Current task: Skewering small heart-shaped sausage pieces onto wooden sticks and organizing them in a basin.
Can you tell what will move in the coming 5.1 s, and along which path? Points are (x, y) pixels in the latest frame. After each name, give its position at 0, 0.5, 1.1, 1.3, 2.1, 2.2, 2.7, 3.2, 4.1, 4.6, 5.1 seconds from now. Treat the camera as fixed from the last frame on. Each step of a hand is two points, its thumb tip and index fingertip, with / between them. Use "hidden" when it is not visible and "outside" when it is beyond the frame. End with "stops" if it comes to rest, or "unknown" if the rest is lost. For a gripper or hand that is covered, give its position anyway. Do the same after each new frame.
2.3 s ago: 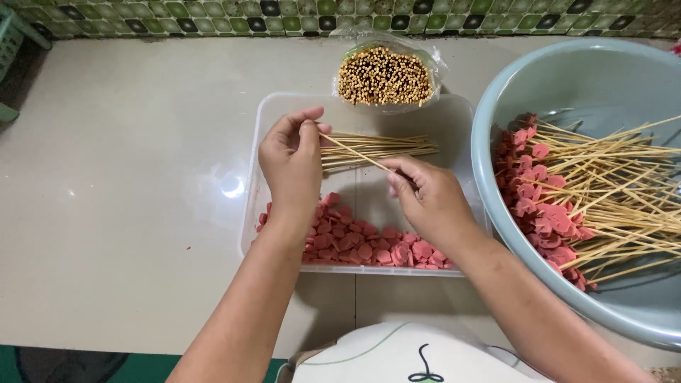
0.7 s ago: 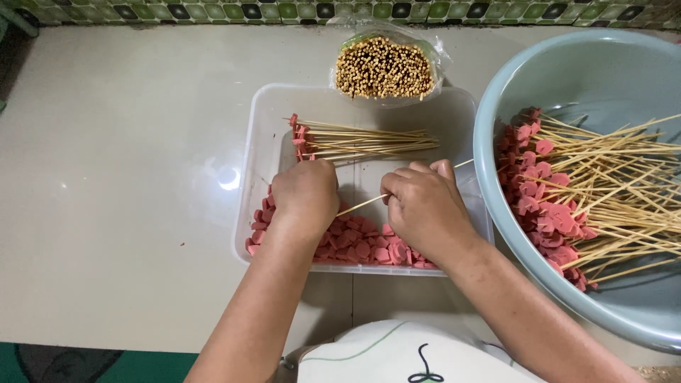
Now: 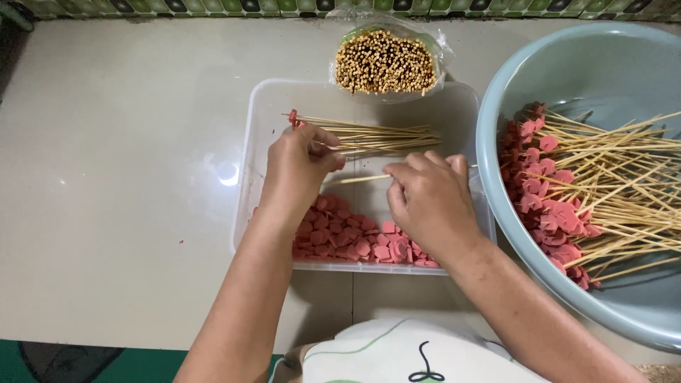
wooden skewer: (400, 174) (388, 156) (398, 164) (397, 164) (400, 169) (400, 169) (398, 166) (397, 166) (371, 131) hidden hidden
pink sausage piece: (322, 152) (313, 143) (317, 142) (318, 142) (315, 139) (315, 139) (322, 138) (324, 141) hidden hidden hidden
left hand: (339, 162)/(338, 145) (306, 149)/(311, 131) (314, 144)/(307, 125) (313, 143)/(304, 121) (311, 140)/(298, 117) (314, 141)/(302, 119) (326, 138)/(320, 132) (322, 143)/(327, 134) (325, 121)/(333, 121) (358, 118)/(348, 116) (379, 87)/(368, 77)
right hand: (396, 185)/(387, 181) (418, 178)/(389, 151) (410, 180)/(384, 166) (411, 179)/(384, 169) (412, 180)/(382, 170) (410, 181)/(384, 171) (412, 180)/(383, 165) (413, 179)/(382, 162) (404, 184)/(384, 165) (402, 181)/(383, 171) (403, 188)/(398, 184)

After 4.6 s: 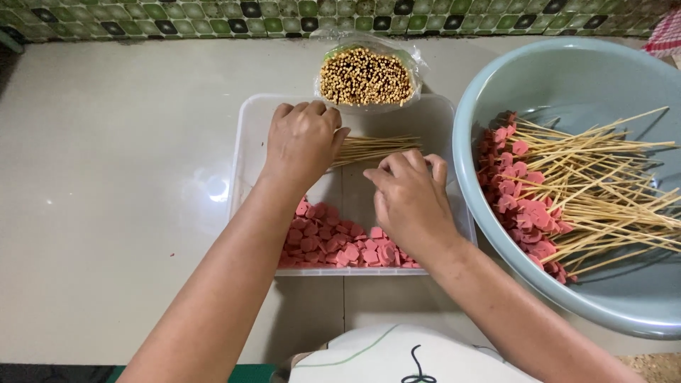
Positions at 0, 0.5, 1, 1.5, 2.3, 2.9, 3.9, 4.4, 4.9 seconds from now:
left hand: (342, 131)/(332, 129) (359, 101)/(348, 92) (352, 97)/(346, 101) (354, 91)/(341, 99) (346, 100)/(340, 105) (358, 110)/(349, 121) (407, 206)/(396, 207) (376, 210)/(381, 169) (350, 220)/(358, 179)
right hand: (385, 188)/(367, 179) (387, 195)/(382, 191) (387, 191)/(376, 184) (384, 187)/(373, 182) (383, 195)/(376, 187) (384, 175)/(370, 169) (409, 129)/(360, 142) (378, 165)/(364, 146) (369, 169)/(357, 166)

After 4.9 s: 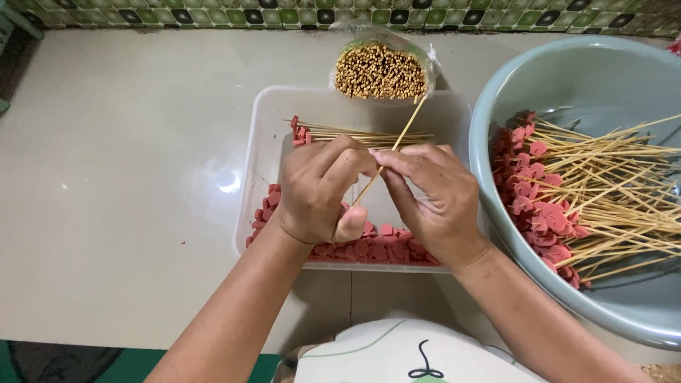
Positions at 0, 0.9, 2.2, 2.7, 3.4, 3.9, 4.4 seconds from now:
wooden skewer: (387, 157) (376, 165) (389, 183) (396, 179) (395, 179) (392, 177) (386, 178)
left hand: (365, 215)/(372, 174) (322, 107)/(326, 133) (357, 215)/(359, 200) (341, 195)/(342, 183) (349, 191)/(346, 183) (346, 196)/(346, 191) (343, 209)/(348, 195)
right hand: (384, 164)/(373, 160) (377, 171)/(374, 171) (380, 182)/(368, 174) (393, 188)/(378, 172) (394, 185)/(378, 170) (390, 183)/(374, 168) (385, 185)/(368, 172)

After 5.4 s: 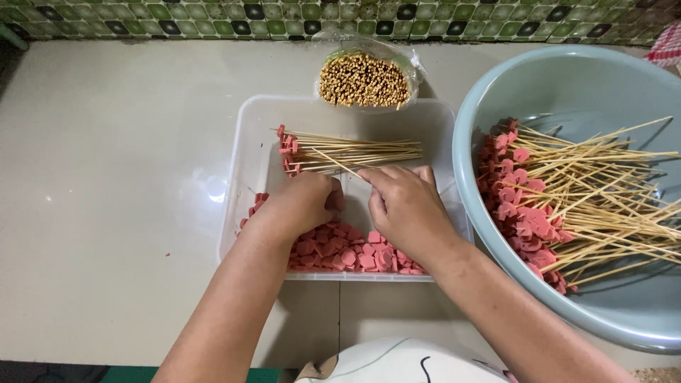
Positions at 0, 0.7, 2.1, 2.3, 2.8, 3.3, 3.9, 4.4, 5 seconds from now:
wooden skewer: (373, 185) (373, 183) (372, 180) (369, 180) (370, 182) (373, 183) (374, 183) (375, 179) (372, 170)
pink sausage piece: hidden hidden hidden (307, 176) (302, 151) (307, 150) (315, 155) (325, 157) hidden
left hand: (332, 219)/(335, 202) (326, 216)/(335, 198) (311, 180)/(314, 169) (302, 179)/(308, 168) (297, 152)/(293, 134) (298, 157)/(290, 128) (311, 158)/(300, 121) (327, 165)/(316, 113) (307, 166)/(309, 166)

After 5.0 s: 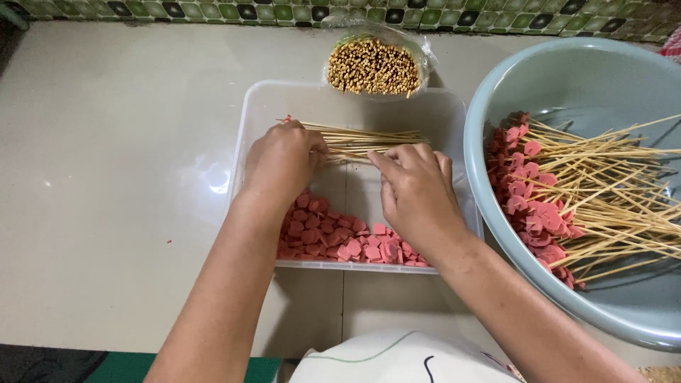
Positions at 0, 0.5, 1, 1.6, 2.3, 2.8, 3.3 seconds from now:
wooden skewer: (379, 161) (373, 118) hidden hidden hidden hidden hidden
left hand: (312, 155)/(314, 156) (323, 111)/(324, 115) (333, 121)/(326, 111) (347, 94)/(349, 90) (372, 89)/(366, 85) (372, 81)/(366, 90) (371, 80)/(381, 80)
right hand: (388, 179)/(370, 163) (387, 182)/(365, 164) (382, 189)/(367, 178) (378, 198)/(380, 200) (382, 202)/(374, 196) (379, 196)/(379, 200) (380, 193)/(380, 199)

